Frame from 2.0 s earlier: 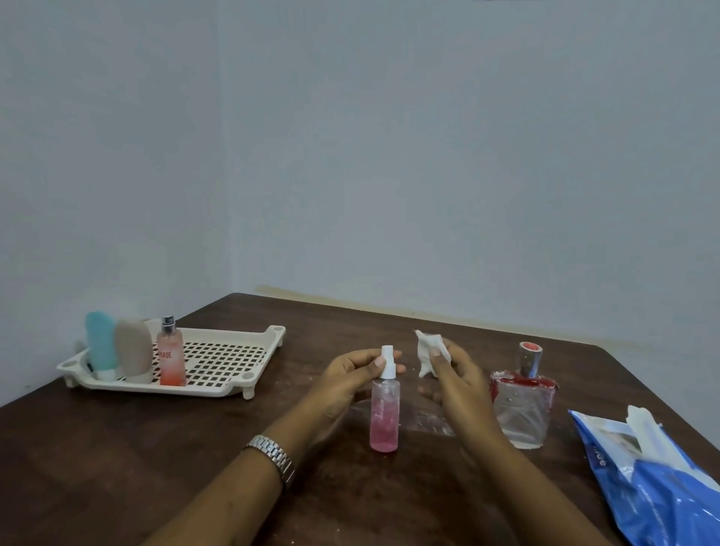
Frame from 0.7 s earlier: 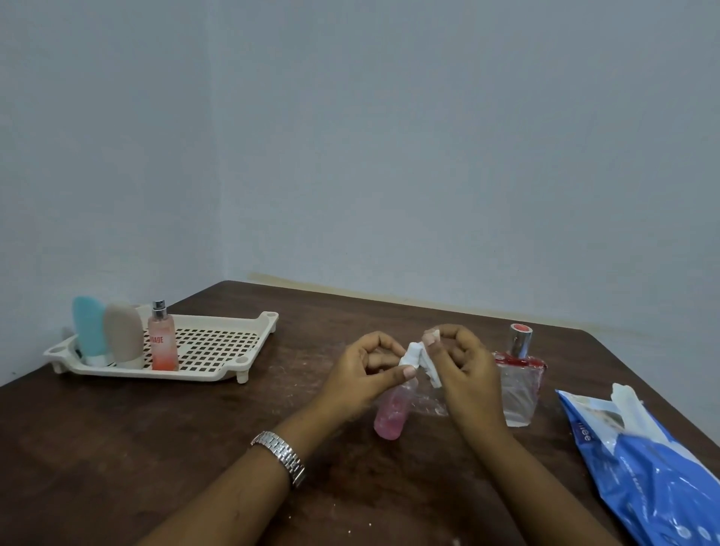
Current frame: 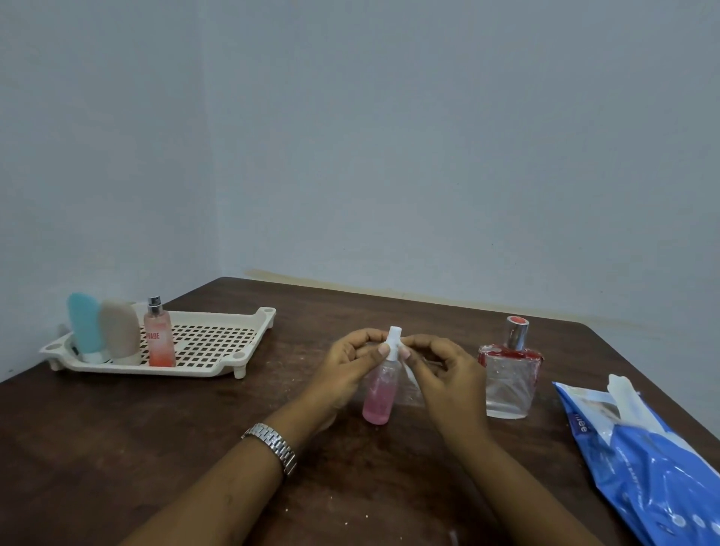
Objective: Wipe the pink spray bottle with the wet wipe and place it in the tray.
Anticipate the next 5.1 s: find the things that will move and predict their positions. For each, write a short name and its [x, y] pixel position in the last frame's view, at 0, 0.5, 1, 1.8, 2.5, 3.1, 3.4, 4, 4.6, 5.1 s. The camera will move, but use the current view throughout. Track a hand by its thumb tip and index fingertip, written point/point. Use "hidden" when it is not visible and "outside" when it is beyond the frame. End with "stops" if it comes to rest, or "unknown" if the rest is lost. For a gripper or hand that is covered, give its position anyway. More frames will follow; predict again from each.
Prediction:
pink spray bottle: [384, 383] [376, 377] [376, 378] [380, 376] [368, 373] [358, 375] [371, 385] stops
white wet wipe: [407, 364] [413, 369] [402, 358] [404, 361] [386, 364] [383, 358] [372, 362] [359, 365] [361, 371] [388, 370]
left hand: [389, 348]/[395, 338] [376, 341]/[394, 336] [387, 350]/[394, 336] [388, 348]/[395, 330] [379, 350]/[361, 345] [360, 322]/[363, 343] [358, 320]/[373, 353] [363, 322]/[375, 356] [369, 323]/[386, 351] [365, 321]/[397, 337]
right hand: [402, 349]/[401, 339] [393, 362]/[392, 351] [397, 351]/[396, 343] [397, 348]/[394, 342] [393, 365]/[380, 356] [386, 362]/[376, 347] [380, 365]/[374, 352] [365, 377]/[356, 362] [370, 378]/[356, 369] [396, 361]/[387, 359]

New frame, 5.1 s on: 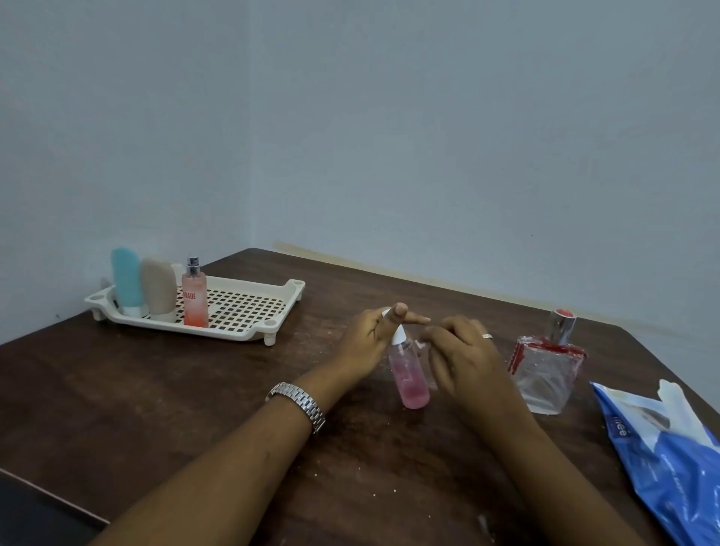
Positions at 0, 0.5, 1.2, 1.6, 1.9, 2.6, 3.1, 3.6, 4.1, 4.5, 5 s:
pink spray bottle: [405, 364] [405, 364] [404, 366] [404, 363] [393, 359] [384, 370] [379, 366] stops
white wet wipe: [423, 350] [414, 344] [404, 341] [413, 344] [396, 356] [379, 352] [369, 375] [369, 389] [377, 386] [385, 382] [366, 377]
left hand: [408, 297]/[435, 318] [408, 297]/[432, 317] [416, 302]/[419, 336] [403, 292]/[424, 322] [385, 292]/[405, 329] [388, 292]/[399, 337] [386, 291]/[399, 340] [384, 291]/[392, 341] [377, 289]/[387, 339] [374, 287]/[387, 336] [380, 293]/[394, 322]
right hand: [433, 342]/[421, 340] [426, 343]/[407, 334] [407, 349]/[397, 348] [426, 340]/[409, 332] [407, 366]/[393, 352] [391, 359]/[376, 349] [382, 380]/[364, 377] [381, 393]/[364, 397] [386, 391]/[372, 397] [392, 384]/[373, 384] [384, 388]/[359, 381]

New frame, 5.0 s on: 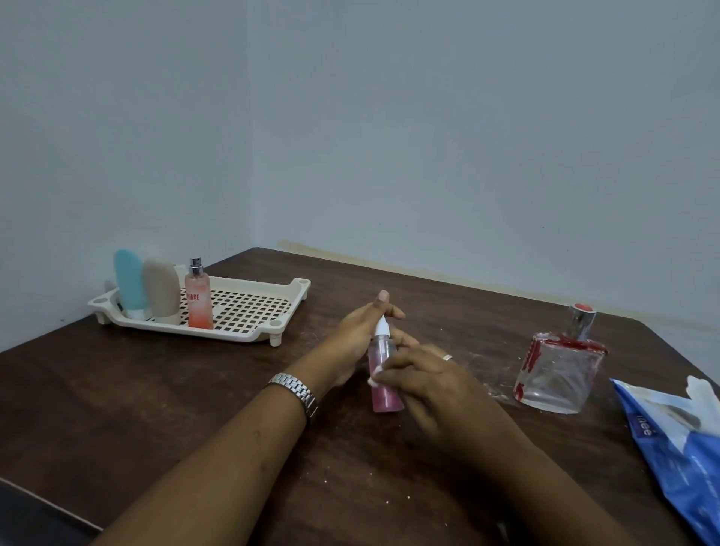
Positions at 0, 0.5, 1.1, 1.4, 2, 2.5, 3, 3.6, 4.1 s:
white wet wipe: [376, 377] [379, 378] [385, 349] [380, 375] [373, 378] [385, 343] [388, 393] [383, 358] [376, 362]
left hand: [388, 290]/[403, 319] [383, 288]/[389, 312] [384, 278]/[387, 315] [374, 280]/[377, 312] [384, 280]/[386, 307] [390, 282]/[396, 310] [374, 283]/[383, 313] [393, 288]/[396, 311] [389, 288]/[391, 313]
right hand: [394, 388]/[368, 381] [400, 383]/[372, 377] [405, 360]/[380, 335] [391, 381]/[369, 365] [390, 387]/[370, 376] [399, 358]/[388, 335] [390, 397]/[375, 386] [396, 364]/[383, 355] [389, 370]/[374, 361]

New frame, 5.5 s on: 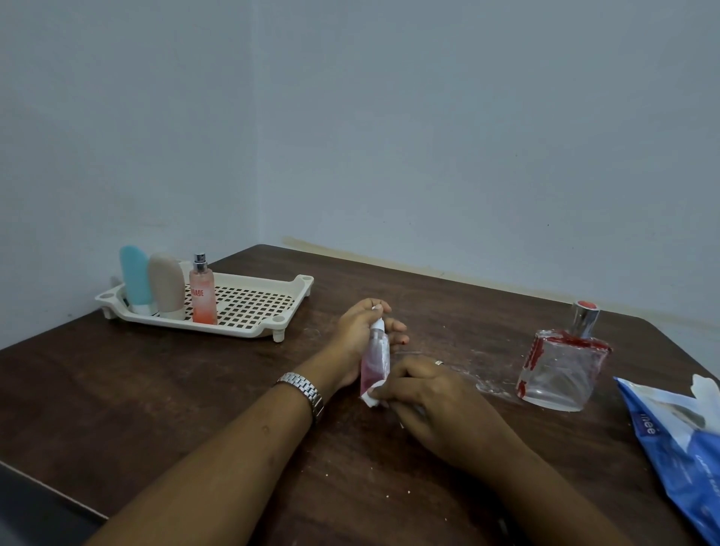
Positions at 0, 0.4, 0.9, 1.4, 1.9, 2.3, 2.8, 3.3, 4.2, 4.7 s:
pink spray bottle: [376, 355] [380, 352] [392, 364] [397, 368] [377, 356] [371, 351] [387, 355] [388, 355] [394, 361] [396, 363]
white wet wipe: [372, 395] [372, 392] [392, 361] [402, 346] [382, 378] [367, 406] [422, 352] [421, 341] [414, 355] [403, 350]
left hand: [379, 309]/[390, 313] [384, 305]/[395, 311] [405, 309]/[416, 319] [406, 309]/[418, 323] [382, 290]/[393, 311] [378, 289]/[388, 316] [405, 292]/[408, 312] [386, 290]/[404, 305] [386, 292]/[405, 311] [397, 293]/[408, 318]
right hand: [381, 396]/[363, 396] [388, 389]/[365, 389] [406, 361]/[391, 353] [415, 352]/[402, 332] [389, 381]/[374, 369] [378, 400]/[359, 395] [423, 344]/[411, 326] [429, 347]/[422, 342] [429, 355]/[408, 343] [413, 352]/[395, 341]

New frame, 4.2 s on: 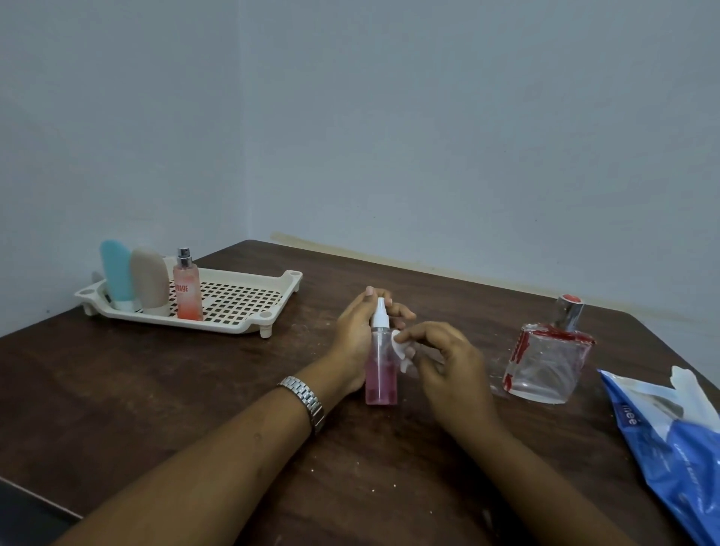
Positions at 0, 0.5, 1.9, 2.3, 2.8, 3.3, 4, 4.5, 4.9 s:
pink spray bottle: [381, 355] [383, 357] [384, 367] [391, 365] [394, 356] [403, 360] [357, 328] stops
white wet wipe: [401, 349] [389, 343] [404, 347] [414, 347] [416, 344] [420, 360] [393, 358] [382, 363] [392, 357]
left hand: [374, 286]/[392, 305] [385, 287]/[395, 312] [408, 291]/[393, 304] [416, 297]/[409, 298] [405, 290]/[411, 296] [408, 290]/[414, 294] [323, 274]/[327, 276] [321, 281]/[312, 280] [321, 280]/[312, 277]
right hand: [416, 349]/[395, 336] [400, 346]/[381, 335] [406, 336]/[417, 320] [415, 335]/[429, 316] [420, 335]/[442, 318] [407, 346]/[408, 331] [390, 356]/[393, 339] [379, 365]/[382, 361] [389, 351]/[406, 337]

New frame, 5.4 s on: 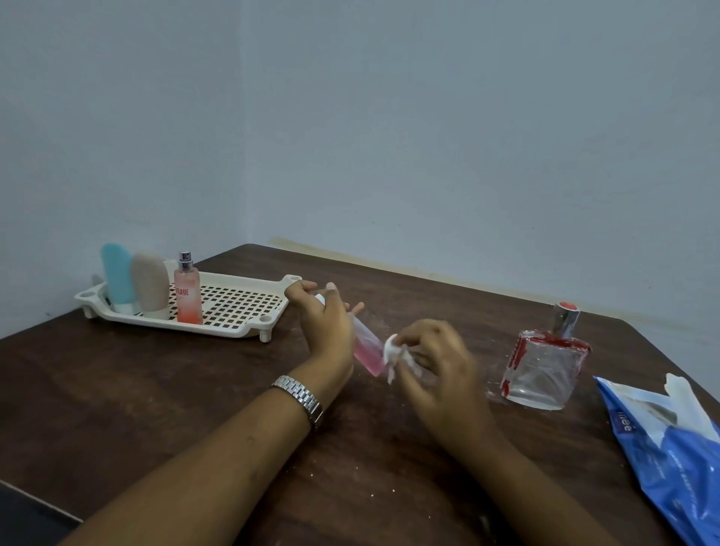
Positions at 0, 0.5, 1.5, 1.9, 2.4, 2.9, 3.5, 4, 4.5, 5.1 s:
pink spray bottle: [359, 339] [355, 333] [398, 363] [391, 361] [379, 353] [362, 349] [396, 331] [405, 342] stops
white wet wipe: [395, 355] [382, 368] [407, 340] [398, 351] [389, 361] [397, 382] [428, 364] [437, 327] [411, 335] [436, 320]
left hand: [328, 284]/[315, 282] [318, 282]/[307, 277] [394, 284]/[400, 276] [384, 282]/[390, 274] [365, 280]/[373, 275] [338, 286]/[340, 284] [427, 319]/[404, 288] [440, 358]/[388, 271] [422, 354]/[383, 268] [445, 359]/[393, 269]
right hand: [395, 353]/[392, 344] [390, 379]/[377, 380] [402, 341]/[396, 317] [395, 350]/[388, 340] [390, 361]/[383, 356] [391, 372]/[394, 373] [431, 352]/[425, 348] [443, 314]/[437, 312] [417, 348]/[408, 338] [433, 327]/[436, 315]

